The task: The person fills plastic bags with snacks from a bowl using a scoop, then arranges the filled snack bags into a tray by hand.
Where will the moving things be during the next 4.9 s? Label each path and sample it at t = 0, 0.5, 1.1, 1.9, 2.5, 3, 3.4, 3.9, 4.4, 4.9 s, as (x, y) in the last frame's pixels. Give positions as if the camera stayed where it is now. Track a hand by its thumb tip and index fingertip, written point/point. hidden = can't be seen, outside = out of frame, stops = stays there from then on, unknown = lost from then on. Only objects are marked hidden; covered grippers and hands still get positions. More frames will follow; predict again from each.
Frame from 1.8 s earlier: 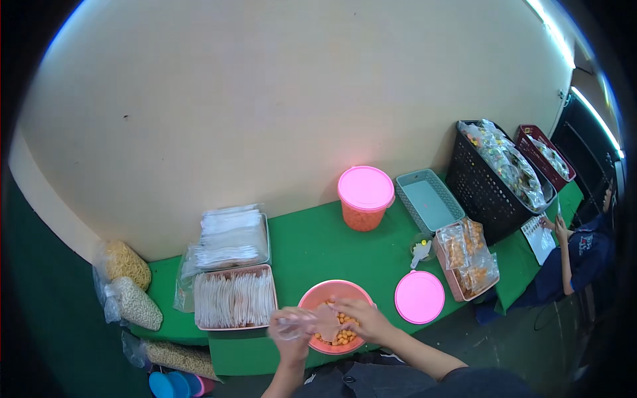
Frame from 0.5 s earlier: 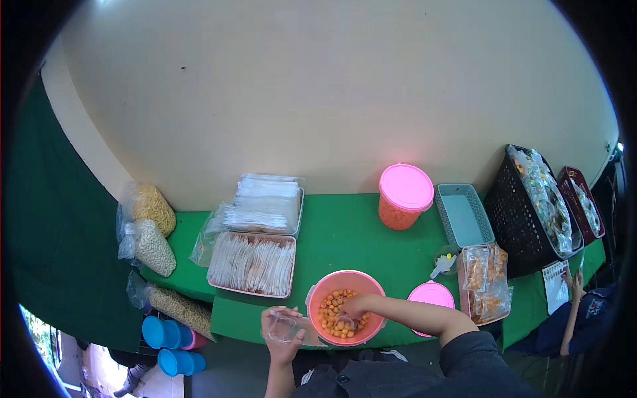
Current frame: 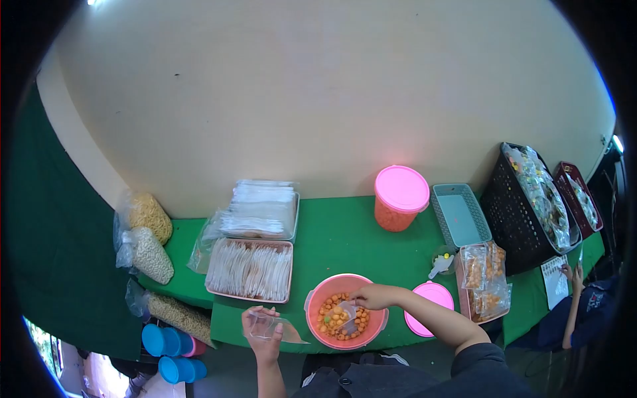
clear zip bag for orange snack balls: (274, 327) (335, 308) (346, 313) (295, 297) (297, 293) (319, 300) (334, 303) (293, 301) (278, 298) (298, 285)
translucent plastic scoop: (346, 314) (365, 298) (360, 302) (331, 313) (353, 300) (362, 293) (360, 297) (338, 305) (334, 320) (358, 295)
left hand: (283, 326)/(259, 307) (342, 321)/(336, 292) (349, 327)/(342, 295) (313, 301)/(297, 280) (315, 298)/(298, 276) (328, 310)/(319, 284) (345, 320)/(333, 286) (266, 280)/(290, 265) (252, 282)/(270, 264) (305, 296)/(303, 276)
right hand: (355, 303)/(352, 304) (390, 291)/(386, 284) (373, 294)/(369, 281) (332, 305)/(332, 311) (373, 278)/(367, 282) (404, 268)/(395, 272) (385, 304)/(382, 300) (344, 292)/(342, 291) (345, 300)/(341, 305) (389, 270)/(378, 272)

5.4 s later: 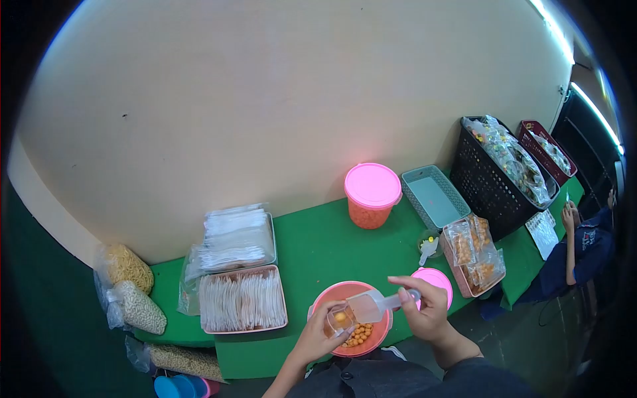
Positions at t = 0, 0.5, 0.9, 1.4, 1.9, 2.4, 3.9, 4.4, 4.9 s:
clear zip bag for orange snack balls: (339, 320) (318, 315) (329, 321) (334, 326) (350, 336) (365, 326) (505, 250) (476, 264) (466, 271)
translucent plastic scoop: (370, 305) (351, 323) hidden hidden hidden hidden hidden hidden hidden
bunch of orange snack bags: hidden hidden hidden hidden hidden hidden (512, 213) (480, 230) (477, 236)
left hand: (354, 331)/(343, 307) (297, 303)/(308, 299) (312, 308)/(314, 302) (325, 316)/(325, 313) (324, 327)/(334, 322) (344, 320)/(348, 317) (490, 241)/(486, 238) (474, 254)/(468, 253) (470, 258)/(458, 257)
right hand: (402, 292)/(393, 279) (357, 311)/(352, 310) (337, 312)/(336, 298) (335, 312)/(330, 311) (359, 325)/(349, 322) (374, 331)/(370, 315) (518, 227)/(510, 227) (483, 234)/(487, 225) (481, 242)/(486, 231)

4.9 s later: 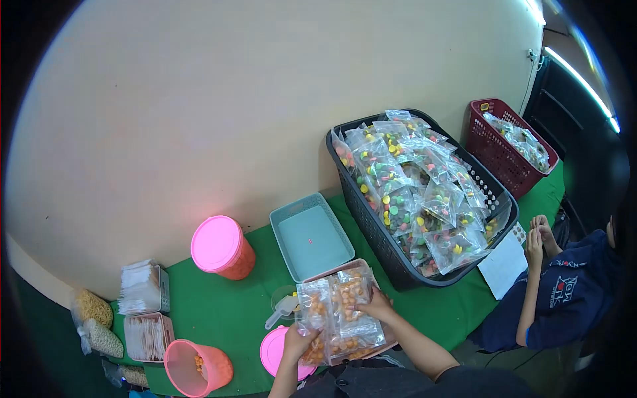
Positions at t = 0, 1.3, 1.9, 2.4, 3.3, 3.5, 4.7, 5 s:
clear zip bag for orange snack balls: (313, 346) (302, 361) (277, 362) (279, 361) (283, 358) (282, 356) (283, 355) (304, 351)
bunch of orange snack bags: (343, 300) (303, 323) (268, 328) (272, 327) (273, 325) (273, 324) (274, 323) (302, 314)
left hand: (320, 332)/(309, 326) (302, 349)/(299, 332) (269, 352)/(262, 330) (273, 350)/(267, 329) (274, 347)/(270, 335) (276, 346)/(272, 333) (276, 344)/(273, 334) (307, 337)/(299, 328)
right hand: (353, 307)/(374, 285) (321, 341)/(310, 307) (333, 309)/(324, 292) (324, 299)/(314, 278) (318, 296)/(322, 277) (328, 296)/(332, 279) (363, 289)/(373, 276) (331, 335)/(331, 313)

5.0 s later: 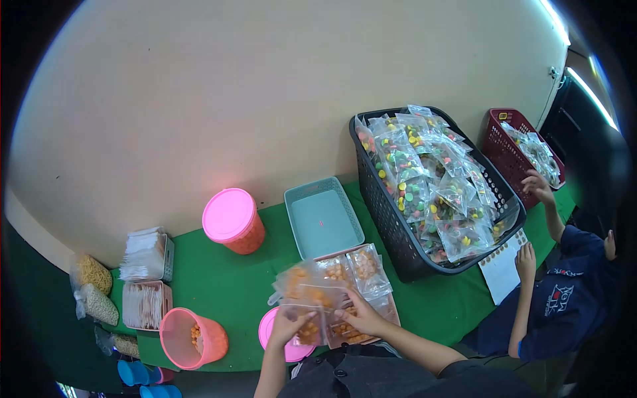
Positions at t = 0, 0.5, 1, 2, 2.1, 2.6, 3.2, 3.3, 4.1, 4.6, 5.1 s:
clear zip bag for orange snack balls: (307, 327) (315, 327) (304, 322) (286, 342) (285, 343) (287, 340) (295, 343) (293, 341) (253, 330) (258, 337) (262, 339)
bunch of orange snack bags: (311, 288) (308, 284) (302, 283) (290, 304) (289, 304) (291, 300) (298, 308) (298, 310) (247, 295) (251, 303) (257, 305)
single bag of orange snacks: hidden (385, 282) (402, 341) (349, 328) (348, 326) (350, 320) (357, 335) (357, 335) hidden hidden hidden
single bag of orange snacks: hidden hidden hidden hidden hidden hidden hidden hidden (336, 321) (343, 314) (350, 313)
left hand: (312, 313)/(304, 303) (315, 313)/(310, 302) (304, 308)/(299, 300) (284, 330)/(285, 322) (284, 330)/(284, 322) (287, 328)/(288, 317) (296, 330)/(298, 318) (289, 326)/(295, 316) (235, 309)/(245, 301) (244, 318)/(252, 311) (250, 319)/(257, 312)
right hand: (337, 312)/(338, 290) (384, 285)/(384, 274) (409, 331)/(424, 316) (349, 345)/(362, 328) (347, 342)/(360, 324) (341, 339)/(358, 319) (316, 341)/(324, 324) (318, 340)/(326, 328) (337, 337)/(340, 331) (328, 327)/(333, 313) (335, 330)/(338, 321)

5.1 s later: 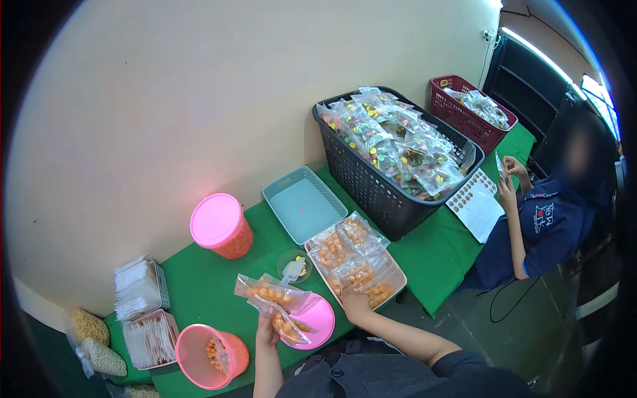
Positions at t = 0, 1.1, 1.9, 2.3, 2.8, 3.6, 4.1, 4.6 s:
clear zip bag for orange snack balls: (286, 326) (298, 321) (335, 304) (346, 293) (329, 290) (346, 281) (380, 233) (370, 233)
bunch of orange snack bags: (271, 294) (287, 288) (328, 279) (338, 266) (309, 270) (322, 264) (335, 252) (333, 249)
single bag of orange snacks: hidden hidden (386, 238) (386, 259) (377, 261) (392, 259) stops
left hand: (268, 308)/(272, 301) (285, 303)/(287, 294) (334, 285)/(334, 280) (343, 274)/(342, 270) (321, 273)/(321, 270) (327, 265)/(329, 264) (330, 256)/(326, 251) (336, 272)/(346, 262)
right hand: (349, 300)/(348, 291) (372, 281)/(376, 267) (400, 255)/(396, 255) (405, 258)/(411, 247) (376, 276)/(372, 258) (360, 270)/(353, 263) (392, 229)/(392, 223) (383, 240)/(382, 237)

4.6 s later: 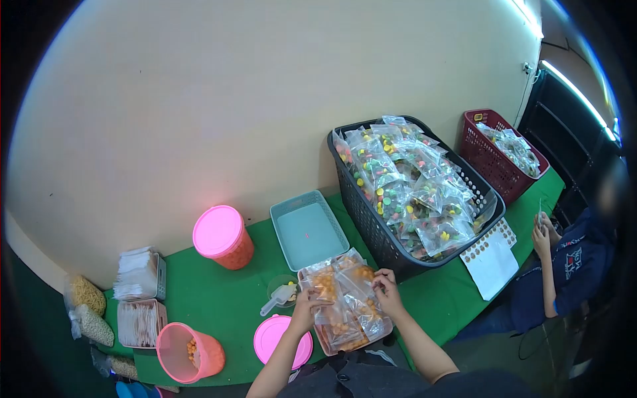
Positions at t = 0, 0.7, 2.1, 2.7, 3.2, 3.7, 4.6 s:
clear zip bag for orange snack balls: (361, 278) (345, 268) stops
left hand: (319, 309)/(330, 301) (317, 313)/(302, 299) (318, 312)/(304, 302) (317, 306)/(305, 295) (311, 288)/(298, 275) (315, 296)/(298, 281) (309, 302)/(296, 288)
right hand: (374, 287)/(373, 285) (372, 284)/(368, 277) (377, 287)/(379, 274) (366, 296)/(368, 282) (357, 265)/(355, 254) (366, 261)/(361, 254) (366, 285)/(366, 274)

